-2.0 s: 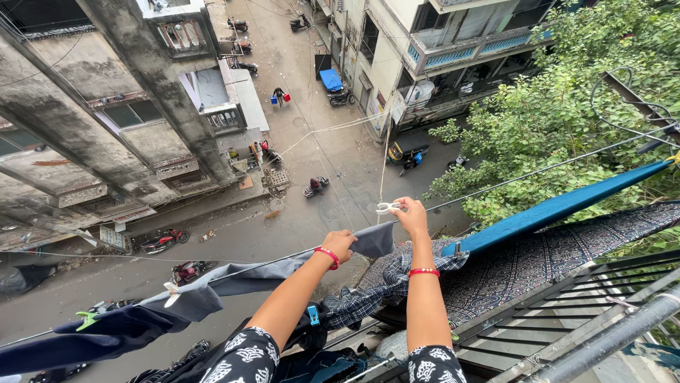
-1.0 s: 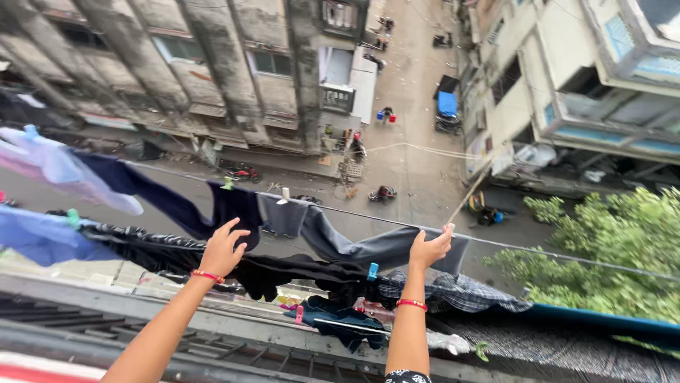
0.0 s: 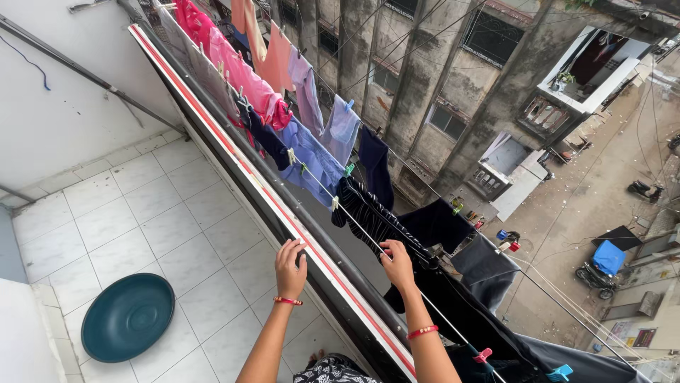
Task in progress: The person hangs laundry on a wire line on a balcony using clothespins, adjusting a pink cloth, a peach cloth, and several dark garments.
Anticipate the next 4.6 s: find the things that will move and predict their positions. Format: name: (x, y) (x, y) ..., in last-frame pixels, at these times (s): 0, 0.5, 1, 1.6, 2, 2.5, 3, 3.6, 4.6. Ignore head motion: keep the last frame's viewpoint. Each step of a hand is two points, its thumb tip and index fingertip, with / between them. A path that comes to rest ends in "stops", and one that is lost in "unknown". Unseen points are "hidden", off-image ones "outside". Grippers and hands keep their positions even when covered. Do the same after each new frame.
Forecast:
cream clothespin: (335, 203) (335, 203) (335, 203) (351, 207) (353, 209) (337, 210) (324, 204) stops
left hand: (302, 256)/(304, 245) (212, 298)/(211, 287) (211, 282)/(214, 273) (275, 225)/(279, 218) (246, 228)/(249, 220) (273, 180)/(279, 172) (295, 188)/(304, 183) (320, 222)/(328, 214) (324, 222)/(329, 212)
right hand: (382, 255)/(381, 244) (347, 241)/(346, 234) (360, 213)/(364, 213) (351, 208)/(349, 226) (354, 217)/(360, 212) (338, 219)/(357, 213) (336, 240)/(354, 239) (358, 266)/(372, 266) (405, 277)/(415, 273)

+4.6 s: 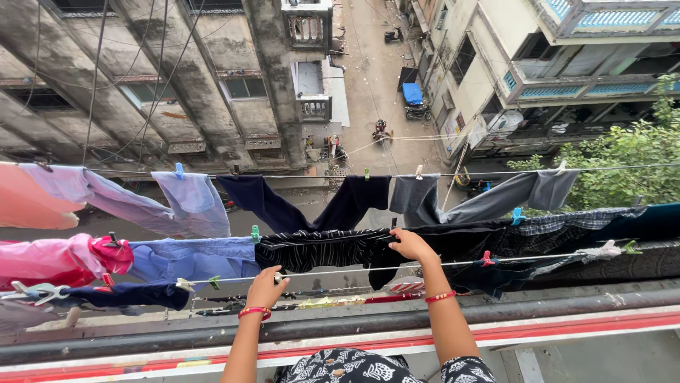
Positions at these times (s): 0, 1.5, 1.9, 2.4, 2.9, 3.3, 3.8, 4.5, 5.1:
green clothespin: (255, 233) (250, 236) (250, 237) (223, 239) (215, 234) stops
black garment with white stripes: (324, 249) (324, 249) (324, 249) (324, 249) (327, 251) (319, 256) (333, 241) (330, 254) (343, 250)
left hand: (286, 281)/(277, 267) (261, 255)/(260, 241) (264, 257)/(263, 253) (261, 256)/(262, 253) (262, 254)/(263, 253) (264, 257)/(263, 247) (313, 254)/(318, 244) (294, 233)/(295, 233) (316, 268)/(310, 253)
right hand: (391, 246)/(391, 233) (277, 250)/(279, 232) (284, 253)/(288, 247) (264, 254)/(267, 247) (299, 261)/(297, 247) (342, 234)/(347, 234) (310, 258)/(315, 254) (372, 241)/(376, 224) (386, 244)/(392, 235)

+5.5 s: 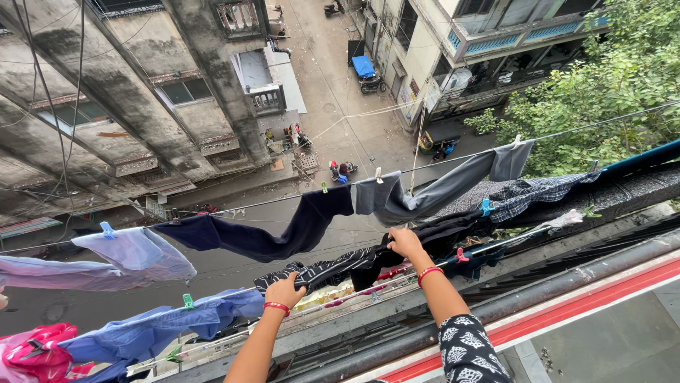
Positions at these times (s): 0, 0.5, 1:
black garment with white stripes: (331, 269) (314, 269) (262, 224)
left hand: (305, 286)/(296, 272) (263, 236)/(263, 237) (139, 199)/(151, 192)
right hand: (384, 245)/(388, 235) (350, 248)/(349, 244) (354, 139)/(352, 139)

